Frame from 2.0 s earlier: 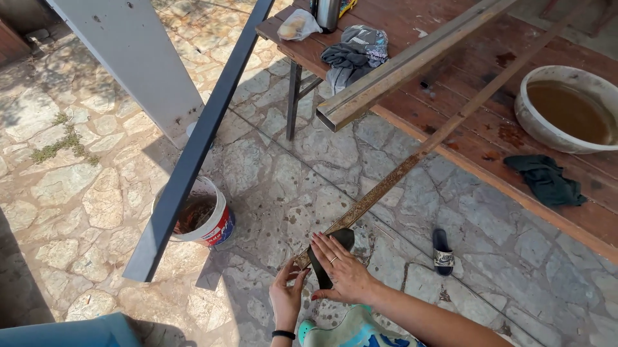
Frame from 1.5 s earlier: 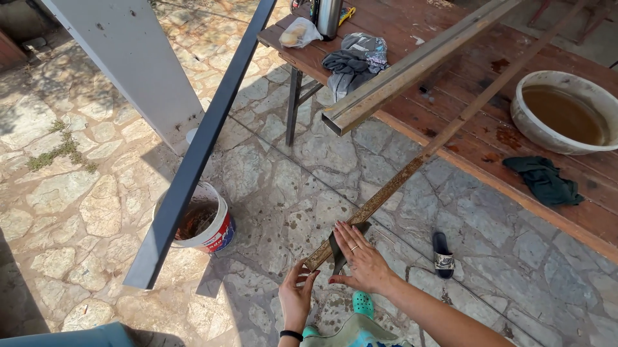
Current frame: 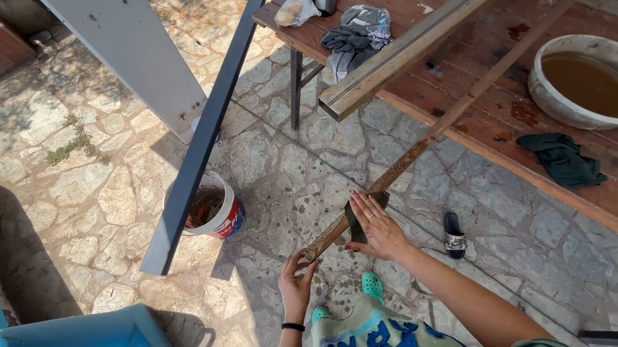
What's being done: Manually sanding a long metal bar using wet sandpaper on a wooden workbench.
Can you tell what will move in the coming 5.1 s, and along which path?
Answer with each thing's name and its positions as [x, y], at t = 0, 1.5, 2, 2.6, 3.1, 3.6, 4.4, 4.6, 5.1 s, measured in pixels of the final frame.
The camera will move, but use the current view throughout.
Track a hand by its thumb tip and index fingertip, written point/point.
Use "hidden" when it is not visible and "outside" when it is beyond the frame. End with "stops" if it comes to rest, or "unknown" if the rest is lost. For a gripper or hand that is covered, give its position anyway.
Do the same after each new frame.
dark sandpaper sheet: [364, 214] [359, 227] [369, 199] [348, 231] [365, 205] [358, 205] [331, 238] [341, 224] [365, 211]
right hand: [340, 250]/[346, 199] [349, 263]/[346, 208] [344, 239]/[344, 190] [332, 265]/[331, 213] [344, 243]/[342, 195] [329, 229]/[337, 183] [313, 246]/[320, 210] [325, 227]/[337, 195] [343, 211]/[363, 184]

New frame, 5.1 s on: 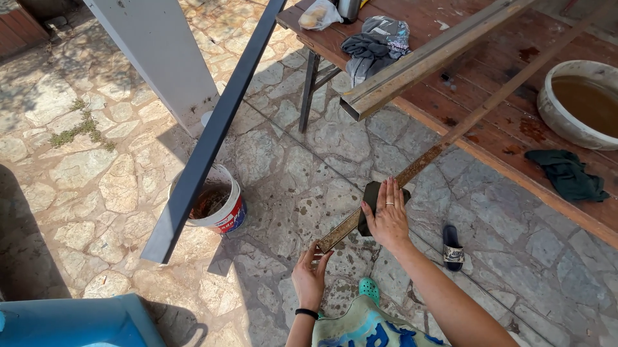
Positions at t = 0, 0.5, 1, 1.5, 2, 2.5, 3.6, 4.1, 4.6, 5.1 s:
dark sandpaper sheet: [380, 206] [364, 210] [331, 250] [366, 219] [373, 199] [377, 209] [380, 214] [390, 197] [387, 187] [353, 223]
left hand: [329, 253]/[320, 242] [329, 253]/[320, 242] [314, 266]/[318, 250] [329, 256]/[319, 241] stops
right hand: [359, 204]/[379, 181] [338, 211]/[355, 185] [316, 259]/[312, 230] [350, 249]/[348, 211] [355, 236]/[356, 196] [368, 242]/[360, 202] [368, 248]/[353, 203] [378, 233]/[371, 185] [362, 222]/[367, 177] [333, 265]/[333, 210]

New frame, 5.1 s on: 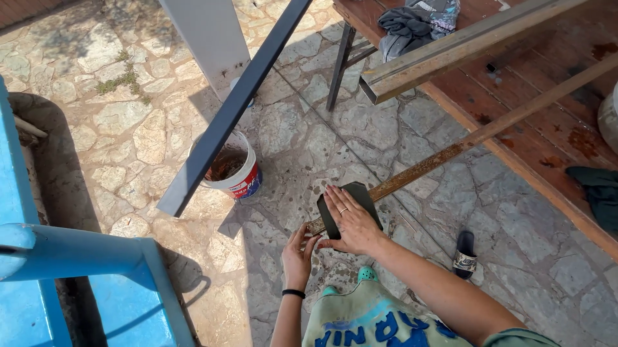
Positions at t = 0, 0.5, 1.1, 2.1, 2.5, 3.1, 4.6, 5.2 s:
dark sandpaper sheet: [348, 210] [340, 220] [333, 229] [331, 226] [338, 217] [336, 220] [476, 178] outside
left hand: [317, 237]/[309, 224] [312, 240]/[310, 227] [310, 243]/[308, 230] [314, 237]/[309, 223] [315, 236]/[309, 222] [312, 237]/[308, 222] [321, 256]/[300, 237] [432, 212]/[414, 202]
right hand: [321, 248]/[328, 194] [317, 261]/[317, 205] [319, 274]/[311, 214] [330, 280]/[313, 223] [329, 271]/[316, 216] [327, 275]/[312, 219] [514, 174]/[468, 161] outside

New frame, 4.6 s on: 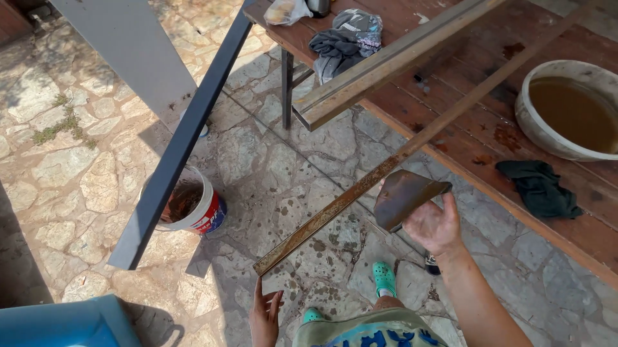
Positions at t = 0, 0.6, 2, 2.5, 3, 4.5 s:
dark sandpaper sheet: [406, 198] outside [607, 105] hidden hidden hidden
dark green rag: [539, 188] [539, 188] [466, 191] [408, 185] [333, 200] [280, 249]
left hand: [281, 291]/[258, 275] [387, 225]/[371, 216] [453, 198]/[431, 181] [364, 231]/[381, 231] [236, 288]/[263, 267] [227, 314]/[257, 289]
right hand: [440, 188]/[401, 179] outside [493, 181]/[478, 175] [413, 188]/[415, 168] [333, 212]/[333, 189] [283, 274]/[281, 244]

